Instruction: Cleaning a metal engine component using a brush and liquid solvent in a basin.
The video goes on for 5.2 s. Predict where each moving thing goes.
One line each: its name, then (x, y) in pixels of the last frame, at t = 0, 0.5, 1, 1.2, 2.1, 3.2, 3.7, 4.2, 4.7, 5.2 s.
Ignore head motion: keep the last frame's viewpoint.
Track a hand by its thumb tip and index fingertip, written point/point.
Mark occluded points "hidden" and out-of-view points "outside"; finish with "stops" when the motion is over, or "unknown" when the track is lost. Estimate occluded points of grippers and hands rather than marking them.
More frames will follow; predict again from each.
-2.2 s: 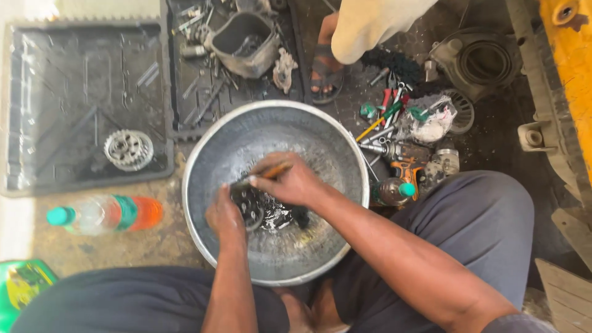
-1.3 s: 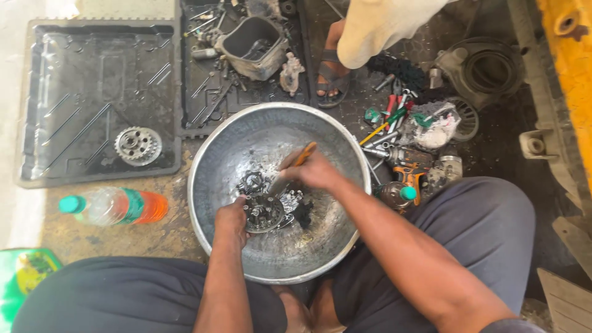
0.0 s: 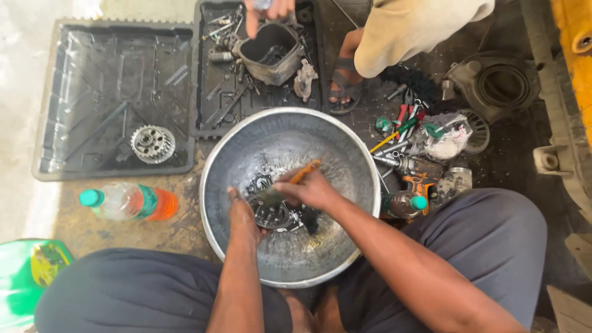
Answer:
orange-handled paintbrush: (288, 183) (296, 170) (287, 189) (287, 191) (305, 161) (303, 193) (308, 200) (320, 182) (323, 187) (324, 186)
round metal clutch hub: (269, 211) (262, 207) (254, 197) (259, 201) (263, 194) (271, 190) (280, 187) (285, 181) (290, 183) (277, 193)
left hand: (232, 188)/(257, 193) (239, 187)/(251, 192) (240, 190)/(233, 189) (246, 187)/(237, 187) (248, 198)/(248, 187) (260, 183)/(254, 183) (268, 185)/(267, 179) (278, 185)/(279, 177) (280, 188)/(274, 179) (272, 195)/(264, 182)
right hand: (277, 180)/(276, 179) (283, 181)/(286, 178) (280, 194)/(281, 187) (281, 193)/(280, 186) (297, 160)/(291, 159) (287, 191)/(288, 181) (295, 201)/(294, 185) (305, 181)/(308, 168) (306, 189)/(309, 179) (312, 190)/(316, 176)

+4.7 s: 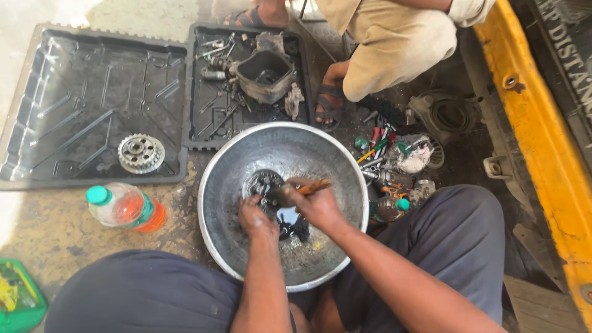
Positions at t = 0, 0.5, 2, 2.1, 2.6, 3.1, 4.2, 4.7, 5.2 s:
orange-handled paintbrush: (300, 191) (300, 190) (294, 175) (294, 174) (298, 193) (290, 176) (294, 182) (298, 179) (291, 184)
round metal clutch hub: (265, 190) (252, 200) (267, 204) (264, 205) (259, 204) (267, 204) (265, 203) (264, 204) (256, 208)
left hand: (255, 195)/(247, 187) (247, 201)/(238, 189) (244, 183)/(265, 186) (244, 185)/(263, 187) (239, 188)/(257, 185) (244, 192)/(261, 195) (235, 185)/(256, 187) (238, 188)/(252, 186) (232, 189)/(247, 188)
right hand: (285, 193)/(286, 184) (289, 195)/(291, 181) (291, 169)/(285, 169) (291, 169)/(287, 168) (295, 195)/(295, 190) (285, 176)/(284, 174) (286, 181)/(286, 177) (286, 179)/(285, 179) (284, 183)/(285, 179)

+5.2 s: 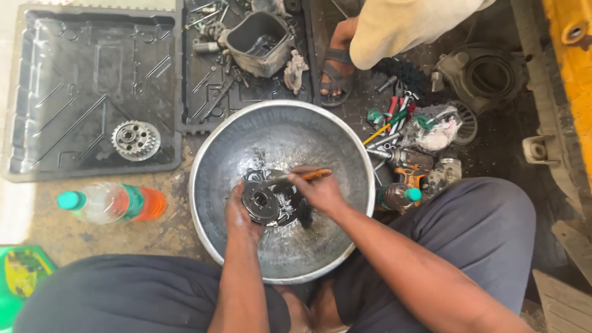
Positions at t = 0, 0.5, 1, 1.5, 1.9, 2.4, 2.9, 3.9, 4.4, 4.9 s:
orange-handled paintbrush: (298, 178) (287, 183) (294, 168) (295, 184) (287, 176) (300, 168) (302, 182) (305, 161) (296, 198) (306, 164)
left hand: (235, 182)/(251, 180) (234, 188)/(250, 185) (220, 186)/(249, 183) (235, 182)/(239, 186) (236, 184)/(246, 183) (234, 182)/(240, 181) (229, 187)/(237, 183) (227, 180)/(246, 189) (250, 195)/(242, 185) (260, 200)/(246, 182)
right hand: (289, 178)/(291, 172) (282, 176)/(278, 177) (285, 167)/(284, 168) (289, 179)/(291, 177) (285, 169)/(279, 172) (289, 173)/(290, 175) (289, 187)/(293, 185) (295, 159)/(296, 167) (286, 200)/(288, 191) (296, 170)/(289, 159)

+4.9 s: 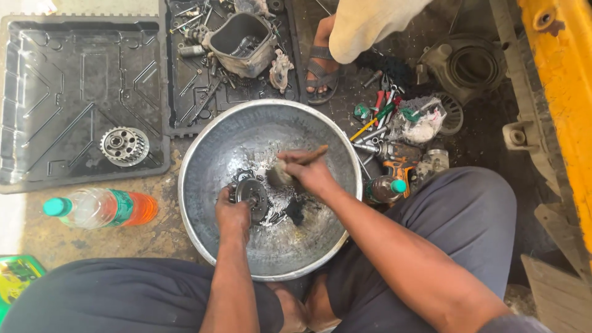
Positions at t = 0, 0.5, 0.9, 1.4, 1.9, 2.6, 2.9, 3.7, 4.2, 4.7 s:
orange-handled paintbrush: (298, 164) (276, 171) (281, 175) (280, 195) (284, 169) (286, 160) (263, 196) (275, 169) (269, 179) (268, 185)
round metal clutch hub: (251, 200) (253, 203) (246, 205) (243, 203) (246, 208) (239, 202) (234, 198) (244, 195) (236, 194) (237, 194)
left hand: (255, 202)/(240, 185) (255, 204)/(247, 186) (251, 205)/(240, 189) (231, 188)/(221, 192) (219, 192)/(228, 194) (214, 190)/(229, 187) (207, 194)/(222, 186) (212, 195)/(227, 184) (207, 188)/(225, 177) (209, 195)/(224, 179)
right hand: (287, 170)/(281, 160) (273, 173)/(265, 163) (276, 172)/(274, 162) (275, 194)/(270, 183) (270, 172)/(268, 163) (274, 162)/(271, 152) (250, 202)/(245, 196) (267, 172)/(263, 162) (258, 181)/(253, 176) (262, 173)/(261, 172)

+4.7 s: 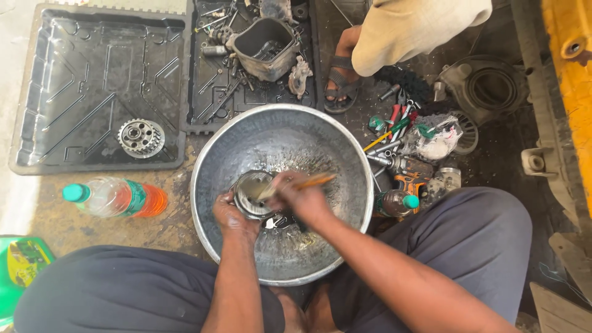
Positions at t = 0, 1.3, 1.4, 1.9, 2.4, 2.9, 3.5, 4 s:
orange-handled paintbrush: (289, 188) (301, 180) (291, 190) (295, 172) (275, 208) (288, 196) (309, 171) (307, 166)
round metal clutch hub: (256, 194) (258, 196) (255, 195) (255, 199) (245, 198) (235, 198) (267, 200) (273, 202)
left hand: (230, 192)/(245, 178) (234, 186)/(245, 178) (232, 186)/(243, 178) (236, 182)/(245, 180) (225, 182)/(236, 178) (216, 189)/(219, 186) (272, 203)/(264, 185) (273, 199)/(268, 189)
right hand: (284, 175)/(282, 174) (293, 170)/(289, 171) (276, 184)/(274, 184) (280, 174)/(273, 171) (265, 212)/(259, 203) (289, 208)/(276, 196) (299, 177)/(296, 164) (302, 168)/(297, 156)

